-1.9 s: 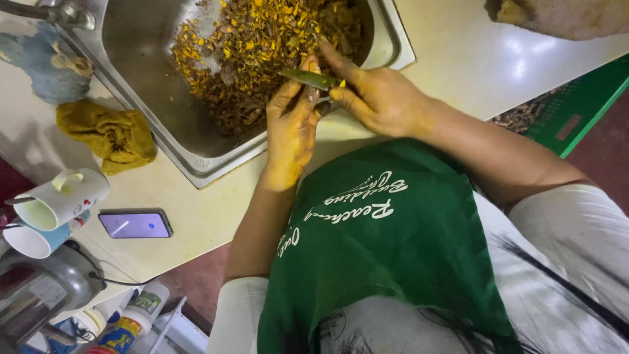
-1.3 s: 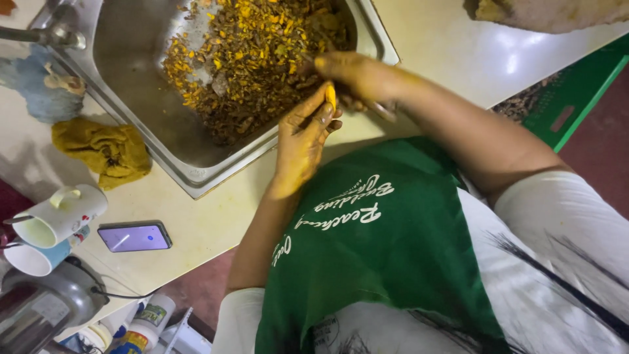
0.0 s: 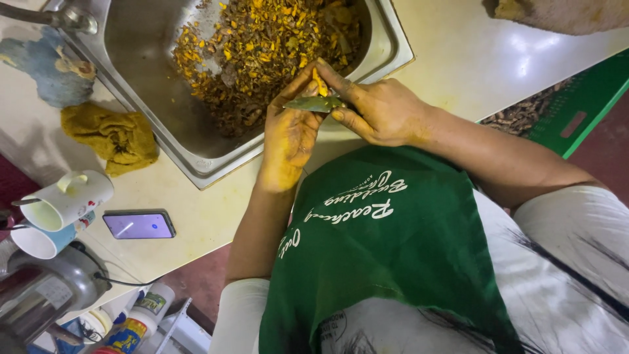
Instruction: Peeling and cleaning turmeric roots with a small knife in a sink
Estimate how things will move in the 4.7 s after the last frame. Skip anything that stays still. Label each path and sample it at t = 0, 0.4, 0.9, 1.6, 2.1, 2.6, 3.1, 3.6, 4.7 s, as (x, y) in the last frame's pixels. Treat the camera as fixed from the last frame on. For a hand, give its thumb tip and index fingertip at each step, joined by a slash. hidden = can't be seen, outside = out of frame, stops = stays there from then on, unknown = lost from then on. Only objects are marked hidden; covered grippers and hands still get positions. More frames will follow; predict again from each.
small knife with wooden handle: (330, 103) (328, 101) (334, 59) (359, 75) (332, 98) (380, 53) (371, 47) (396, 28) (367, 59)
small peeled orange turmeric piece: (320, 84) (320, 85) (333, 92) (349, 100) (325, 85) (359, 0) hidden hidden hidden
left hand: (313, 90)/(313, 64) (308, 92)/(310, 73) (327, 97)/(326, 74) (345, 112)/(346, 82) (322, 100)/(319, 73) (358, 19)/outside outside (249, 77)/(203, 52) (292, 86)/(303, 79)
right hand: (338, 115)/(323, 66) (335, 112)/(319, 64) (344, 66)/(326, 33) (341, 55)/(317, 71) (336, 109)/(325, 57) (365, 23)/(373, 64) (360, 22)/(363, 58) (395, 2)/(400, 46) (360, 31)/(329, 44)

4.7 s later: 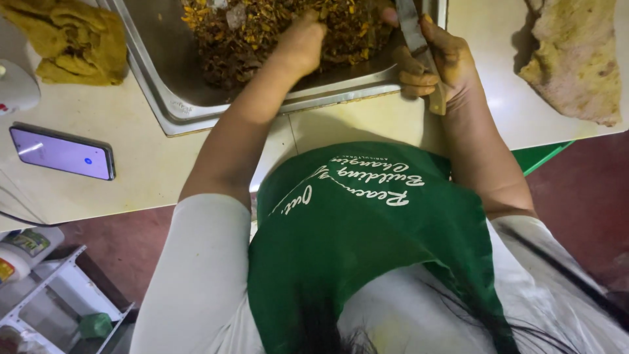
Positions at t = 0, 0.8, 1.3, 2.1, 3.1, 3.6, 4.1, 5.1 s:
small knife with wooden handle: (421, 51) (427, 50) (391, 43) (338, 49) (343, 45) (344, 58) (350, 59) (358, 68)
knobby brown-skinned turmeric root: hidden hidden (331, 38) (336, 35) (338, 51) (343, 49) (343, 49) (349, 44)
left hand: (306, 48)/(318, 44) (317, 50)/(328, 50) (320, 49)/(325, 25) (331, 51)/(329, 44) (337, 65)/(326, 49) (344, 73)/(349, 64) (346, 74)/(350, 68) (343, 69)/(348, 33)
right hand: (428, 20)/(389, 19) (432, 19)/(397, 19) (390, 38)/(371, 8) (342, 67)/(348, 17) (349, 60)/(350, 10) (352, 74)/(352, 26) (361, 75)/(355, 28) (364, 84)/(369, 27)

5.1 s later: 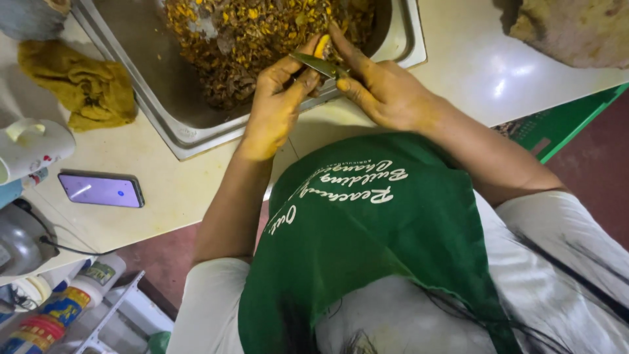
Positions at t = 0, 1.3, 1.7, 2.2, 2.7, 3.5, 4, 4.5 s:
small knife with wooden handle: (331, 70) (331, 61) (334, 49) (360, 64) (336, 57) (352, 32) (330, 59) (342, 55)
knobby brown-skinned turmeric root: (321, 49) (329, 54) (327, 66) (330, 56) (333, 56) (319, 43) (316, 51) (308, 41)
left hand: (320, 73)/(318, 38) (323, 74)/(328, 46) (324, 88)/(322, 56) (323, 81)/(325, 50) (326, 70)/(332, 55) (301, 30)/(310, 10) (277, 18)/(327, 5) (258, 19)/(314, 3)
right hand: (340, 84)/(334, 29) (342, 76)/(338, 23) (345, 66)/(327, 35) (356, 48)/(355, 78) (345, 68)/(336, 21) (352, 47)/(347, 9) (342, 78)/(334, 54) (360, 88)/(346, 67)

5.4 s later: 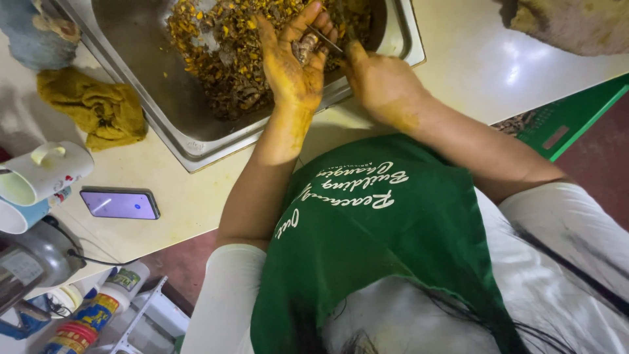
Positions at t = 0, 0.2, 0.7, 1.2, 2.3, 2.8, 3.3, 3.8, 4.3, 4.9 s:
small knife with wooden handle: (339, 50) (335, 64) (321, 78) (320, 81) (334, 76) (328, 69) (354, 71) (333, 63) (313, 56) (311, 86)
knobby brown-skinned turmeric root: (306, 47) (307, 48) (307, 48) (304, 52) (331, 39) (321, 49) (310, 60) (299, 70) (300, 49) (301, 59)
left hand: (256, 21)/(316, 8) (256, 24)/(311, 4) (249, 22)/(315, 7) (245, 29)/(314, 11) (286, 11)/outside (272, 11)/(348, 9) (318, 33)/(322, 7) (257, 32)/(309, 23) (263, 26)/(284, 22) (259, 36)/(302, 36)
right hand: (344, 70)/(350, 65) (350, 95)/(342, 72) (338, 99)/(335, 89) (335, 99)/(336, 90) (335, 101)/(347, 89) (323, 96)/(332, 78) (330, 38)/(339, 35) (296, 60)/(320, 25) (314, 76)/(329, 71) (322, 109)/(325, 93)

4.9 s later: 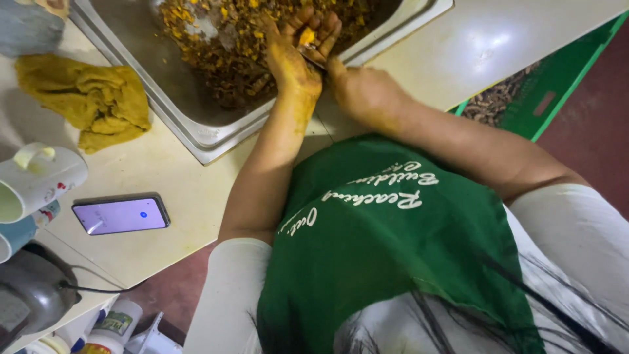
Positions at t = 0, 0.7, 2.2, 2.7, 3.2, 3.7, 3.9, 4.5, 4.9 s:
small knife with wooden handle: (322, 66) (328, 42) (355, 80) (332, 22) (329, 39) (344, 29) (334, 46) (337, 43) (349, 29)
knobby brown-skinned turmeric root: (308, 40) (308, 29) (324, 36) (300, 22) (312, 31) (322, 28) (323, 30) (320, 35) (327, 21)
left hand: (263, 18)/(308, 15) (266, 9)/(303, 6) outside/(334, 16) outside (271, 0)/outside (291, 15)/outside (273, 17)/(342, 4) (292, 11)/outside (308, 20)/outside
right hand: (336, 88)/(337, 73) (325, 57)/(336, 58) (324, 58)/(344, 88) (328, 30)/(342, 50) (326, 48)/(344, 72) (338, 33)/(341, 82) (328, 55)/(347, 90) (334, 46)/(349, 86) (342, 34)/(350, 69)

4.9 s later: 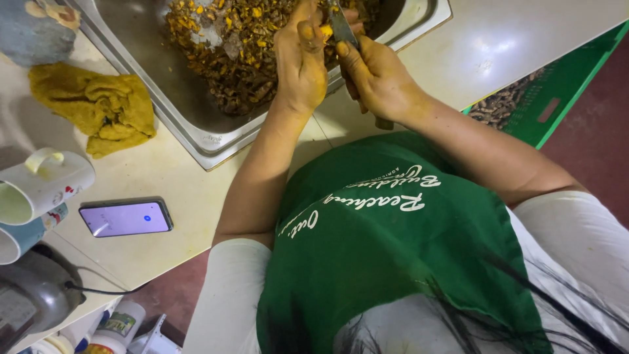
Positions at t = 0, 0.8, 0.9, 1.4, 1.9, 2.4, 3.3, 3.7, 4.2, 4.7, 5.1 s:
small knife with wooden handle: (347, 39) (344, 37) (341, 43) (349, 52) (347, 82) (346, 39) (327, 80) (326, 67) (349, 34) (349, 52) (329, 37)
knobby brown-skinned turmeric root: (324, 33) (325, 38) (328, 36) (324, 42) (326, 48) (308, 36) (316, 50) (311, 44) (302, 35) (320, 52) (308, 40)
left hand: (305, 33)/outside (300, 31)/(356, 18) (305, 42)/(352, 22) (317, 59)/(341, 8) (320, 70)/outside (250, 17)/outside (256, 9)/(334, 34) (259, 34)/(254, 3) (247, 17)/(253, 1) (287, 29)/(335, 24) (256, 18)/(252, 0)
right hand: (340, 44)/(348, 78) (338, 47)/(343, 77) (334, 51)/(346, 89) (345, 62)/(364, 94) (341, 95)/(364, 111) (340, 52)/(356, 67) (319, 86)/(356, 117) (321, 74)/(345, 107) (328, 39)/(337, 50) (318, 36)/(325, 50) (327, 47)/(345, 65)

